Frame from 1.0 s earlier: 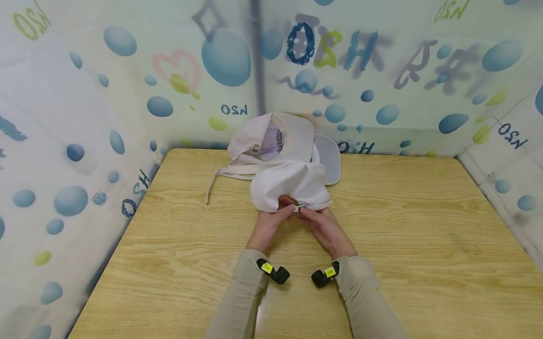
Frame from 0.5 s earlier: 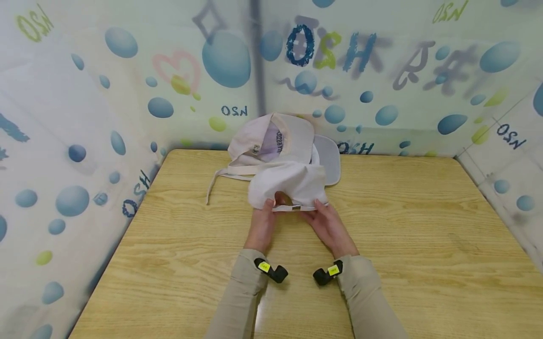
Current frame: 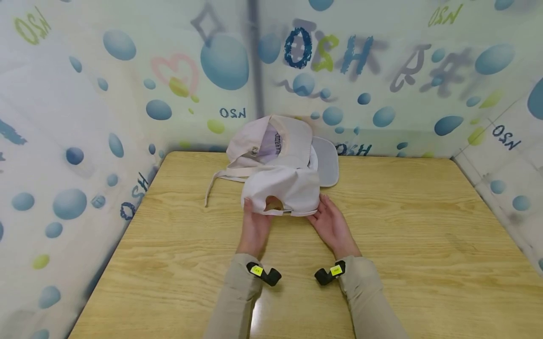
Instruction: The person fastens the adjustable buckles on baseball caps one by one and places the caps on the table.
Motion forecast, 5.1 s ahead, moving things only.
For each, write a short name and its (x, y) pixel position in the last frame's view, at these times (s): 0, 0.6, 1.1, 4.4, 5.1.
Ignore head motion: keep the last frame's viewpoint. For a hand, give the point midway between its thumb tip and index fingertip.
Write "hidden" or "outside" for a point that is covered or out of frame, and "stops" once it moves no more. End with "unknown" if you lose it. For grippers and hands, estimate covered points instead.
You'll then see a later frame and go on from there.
white baseball cap with black lettering: (282, 189) (289, 196) (303, 198) (420, 234) (417, 230)
left hand: (248, 192) (252, 192) (269, 196) (381, 228) (348, 219)
right hand: (317, 195) (315, 197) (331, 198) unknown

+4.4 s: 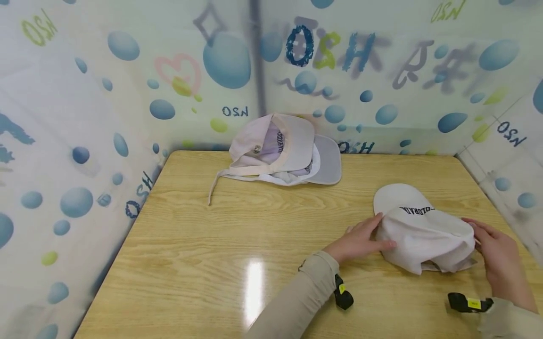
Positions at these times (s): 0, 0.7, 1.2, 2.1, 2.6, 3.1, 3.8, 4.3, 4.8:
left hand: (383, 226) (350, 216) (317, 201) (255, 184) (247, 176) (245, 174) (252, 172) stops

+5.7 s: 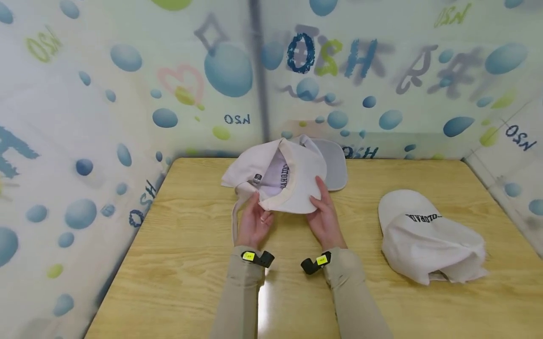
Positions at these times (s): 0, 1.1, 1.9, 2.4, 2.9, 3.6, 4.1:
pale pink baseball cap with black lettering: (276, 174) (279, 179) (288, 186) (300, 204) (305, 216) (311, 229) (308, 228)
left hand: (255, 196) (265, 195) (267, 204) (275, 210) (265, 219) (272, 222) (271, 220)
right hand: (310, 187) (325, 186) (328, 187) (336, 197) (340, 202) stops

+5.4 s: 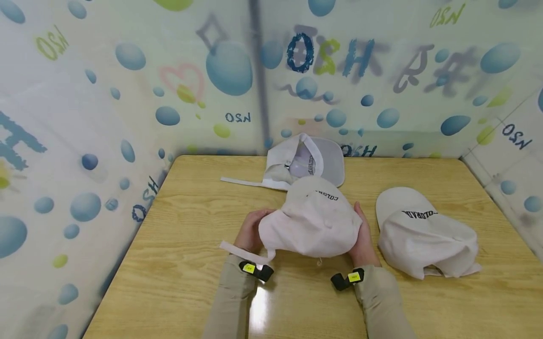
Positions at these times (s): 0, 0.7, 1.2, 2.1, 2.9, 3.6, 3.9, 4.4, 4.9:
pale pink baseball cap with black lettering: (311, 219) (309, 216) (310, 213) (306, 199) (300, 199) (297, 198) (299, 196) (306, 200) (308, 201)
left hand: (268, 213) (269, 208) (270, 202) (264, 197) (258, 194) (257, 196) (254, 198) (266, 204) (294, 239)
right hand: (344, 200) (345, 199) (342, 199) (342, 201) (319, 217) (321, 227) (326, 220) (326, 216) (329, 213)

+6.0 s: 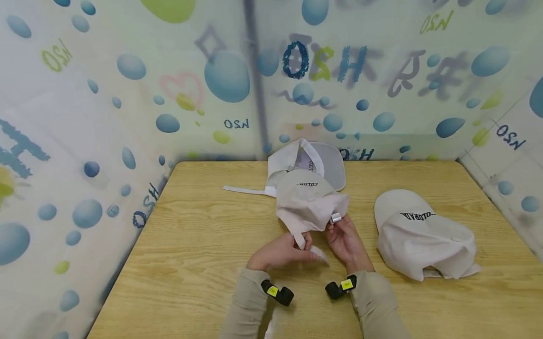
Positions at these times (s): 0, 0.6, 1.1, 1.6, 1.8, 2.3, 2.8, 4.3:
pale pink baseball cap with black lettering: (309, 201) (310, 195) (307, 194) (305, 193) (303, 190) (302, 188) (301, 188) (304, 193)
left hand: (307, 255) (304, 213) (302, 211) (296, 207) (295, 207) (290, 204) (296, 202) (301, 206)
right hand: (331, 215) (331, 211) (327, 210) (324, 209) (326, 208) (322, 205) (320, 206) (317, 212)

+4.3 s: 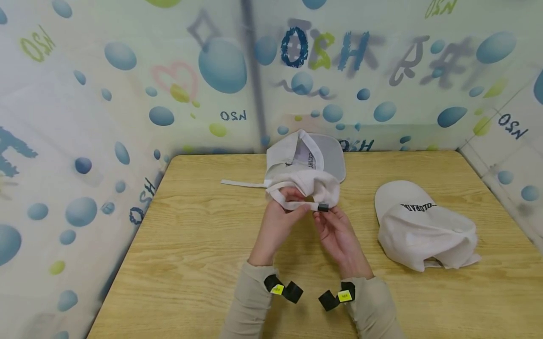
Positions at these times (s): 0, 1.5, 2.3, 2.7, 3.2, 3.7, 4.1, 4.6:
left hand: (302, 201) (305, 204) (305, 205) (305, 206) (306, 209) (305, 213) (309, 204) (309, 204)

